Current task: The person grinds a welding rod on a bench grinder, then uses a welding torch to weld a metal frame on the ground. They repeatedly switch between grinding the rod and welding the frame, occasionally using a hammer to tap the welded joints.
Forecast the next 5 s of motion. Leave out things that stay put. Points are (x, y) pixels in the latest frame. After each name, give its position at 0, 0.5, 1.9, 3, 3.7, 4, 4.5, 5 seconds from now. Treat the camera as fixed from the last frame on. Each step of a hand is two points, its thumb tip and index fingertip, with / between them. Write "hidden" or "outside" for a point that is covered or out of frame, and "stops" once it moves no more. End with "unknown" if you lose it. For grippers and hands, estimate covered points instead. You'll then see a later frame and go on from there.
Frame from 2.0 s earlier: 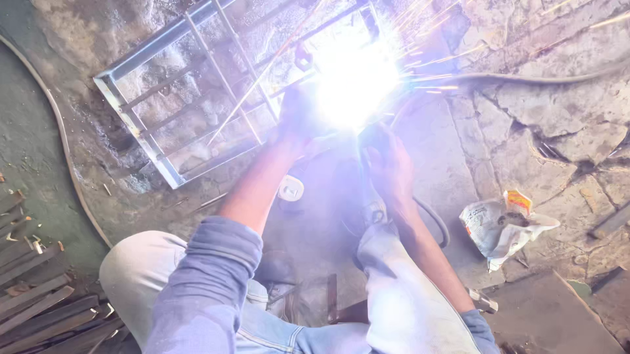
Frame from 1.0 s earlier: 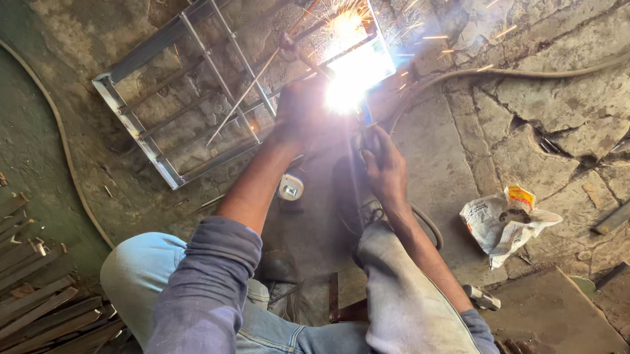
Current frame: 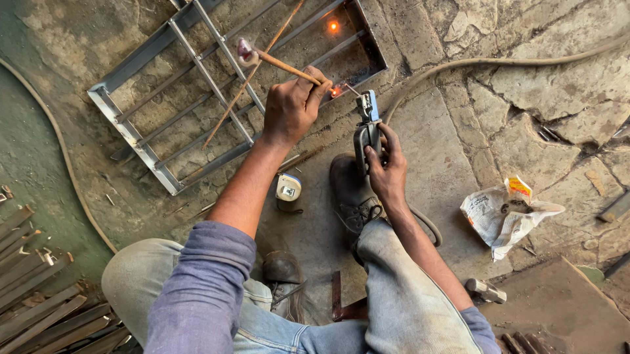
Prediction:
blue and black electrode holder: (368, 133) (402, 125) (407, 97) (404, 99) (417, 95) (421, 96) (418, 96) (410, 95)
rusty rod with welded nut ends: (287, 69) (237, 48) (262, 53) (267, 81) (270, 74) (267, 68) (271, 65) (274, 66)
short electrode stub: (352, 89) (389, 80) (394, 52) hidden (407, 49) (412, 48) (408, 52) (398, 52)
left hand: (327, 81)/(324, 78) (281, 40)/(279, 46) (303, 38)/(297, 47) (303, 62)/(296, 62) (300, 57)/(297, 65) (302, 51)/(299, 58) (309, 55)/(300, 53) (306, 56)/(298, 54)
right hand: (368, 149)/(380, 124) (395, 148)/(413, 123) (401, 118)/(420, 89) (402, 118)/(417, 88) (411, 120)/(430, 92) (413, 119)/(434, 92) (412, 120)/(431, 93) (405, 118)/(423, 91)

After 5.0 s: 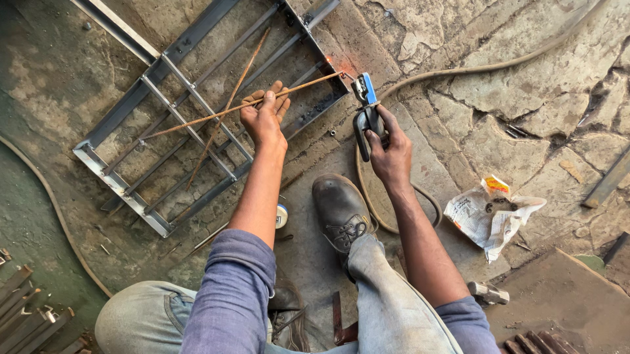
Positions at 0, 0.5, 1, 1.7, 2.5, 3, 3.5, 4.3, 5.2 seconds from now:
blue and black electrode holder: (368, 112) (368, 116) (368, 115) (413, 152) (413, 144) (415, 146) (399, 128) stops
rusty rod with welded nut ends: (241, 107) (241, 113) (241, 118) (243, 109) (251, 55) hidden hidden hidden hidden
plain rusty metal rod: (227, 106) (227, 106) (227, 106) (227, 106) (227, 106) (227, 106) (205, 116) (209, 111) (164, 93)
short electrode stub: (349, 77) hidden hidden (406, 109) (404, 105) (406, 109) (393, 90) stops
left hand: (269, 93)/(261, 93) (269, 98)/(261, 97) (271, 99)/(260, 94) (268, 96)/(259, 97) (285, 44)/(277, 43) outside (200, 132)/(191, 126) (212, 121)/(200, 117) (171, 101)/(174, 94)
right hand: (369, 134)/(379, 107) (367, 133)/(375, 106) (365, 137)/(376, 110) (409, 167)/(426, 145) (411, 162)/(429, 140) (408, 166)/(433, 141) (368, 152)/(374, 129) (295, 120)/(295, 116) (280, 111)/(281, 111)

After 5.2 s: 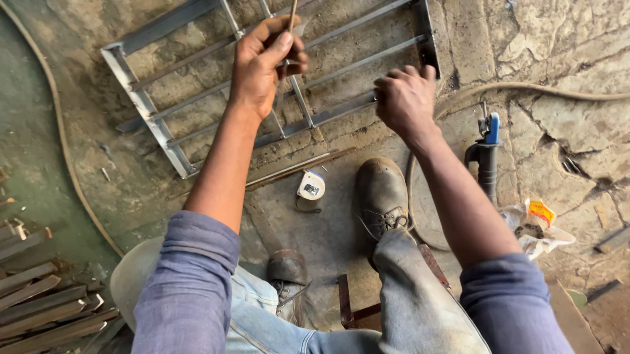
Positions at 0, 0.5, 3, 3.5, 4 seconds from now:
plain rusty metal rod: (291, 25) (336, 78) (244, 312) (246, 304) (255, 309)
left hand: (289, 36)/(296, 28) (282, 2)/outside unknown
right hand: (379, 91)/(379, 91) (385, 156)/(386, 131) (229, 288)/(221, 283) (232, 280)/(225, 274) (247, 284)/(244, 284)

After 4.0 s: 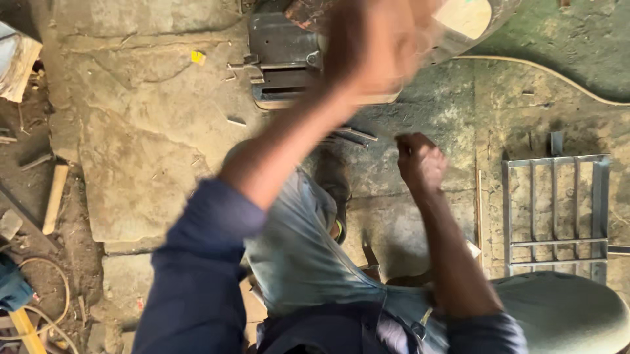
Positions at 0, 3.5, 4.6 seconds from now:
plain rusty metal rod: (406, 157) outside outside
left hand: (470, 69)/(452, 39) outside outside
right hand: (401, 136)/(399, 130) outside outside

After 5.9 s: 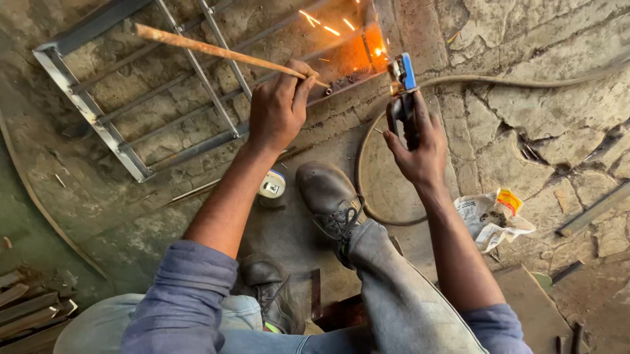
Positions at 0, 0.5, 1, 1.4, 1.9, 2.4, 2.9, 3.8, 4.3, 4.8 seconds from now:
blue and black electrode holder: (405, 96) (377, 127) (358, 130) (356, 130) (354, 131) (353, 132) (382, 136) (425, 154) (419, 168) (422, 173)
plain rusty metal rod: (236, 57) (240, 66) (264, 81) (278, 94) (275, 88) (272, 83) (252, 67) (349, 57) hidden hidden
short electrode stub: (385, 56) (351, 91) (333, 99) (331, 99) (340, 96) (349, 94) (358, 91) (434, 96) (426, 118) (430, 124)
left hand: (311, 77)/(307, 75) (313, 80)/(307, 80) (319, 86)/(316, 85) (324, 93)/(319, 93) (320, 92)/(316, 94) (324, 90)/(318, 90) (319, 85)/(316, 84) (315, 106)/(309, 89) (342, 147)/(344, 148) (344, 149)/(338, 153)
right hand: (387, 134)/(417, 90) (363, 162)/(386, 118) (358, 166)/(367, 120) (356, 166)/(365, 120) (352, 167)/(361, 123) (358, 167)/(360, 126) (390, 152)/(385, 123) (443, 161)/(423, 147) (454, 167)/(412, 156) (455, 174)/(414, 163)

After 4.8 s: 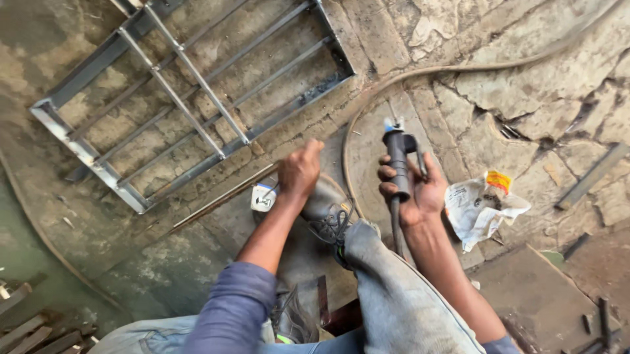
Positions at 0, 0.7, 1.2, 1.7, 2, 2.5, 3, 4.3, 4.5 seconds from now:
blue and black electrode holder: (398, 157) (402, 159) (406, 167) (415, 168) (422, 146) (430, 144) (418, 153) (430, 123) (430, 123)
plain rusty metal rod: hidden hidden (414, 164) (316, 112) (311, 121) (332, 110) (327, 124) (226, 179) (223, 194)
short electrode stub: (392, 109) (401, 108) (406, 110) (366, 68) (366, 68) (366, 68) hidden hidden hidden
left hand: (321, 147)/(316, 152) (340, 158)/(336, 160) (346, 161)/(349, 162) (307, 138)/(303, 143) (290, 143)/(288, 144) (297, 140)/(293, 143) (301, 144)/(297, 152) (220, 192)/(214, 191) (240, 179)/(239, 173)
right hand: (429, 153)/(390, 149) (436, 158)/(394, 153) (440, 166)/(405, 161) (429, 172)/(412, 169) (400, 173)/(439, 136) (405, 167)/(446, 136) (410, 189)/(436, 161) (490, 181)/(495, 177) (411, 158)/(415, 152)

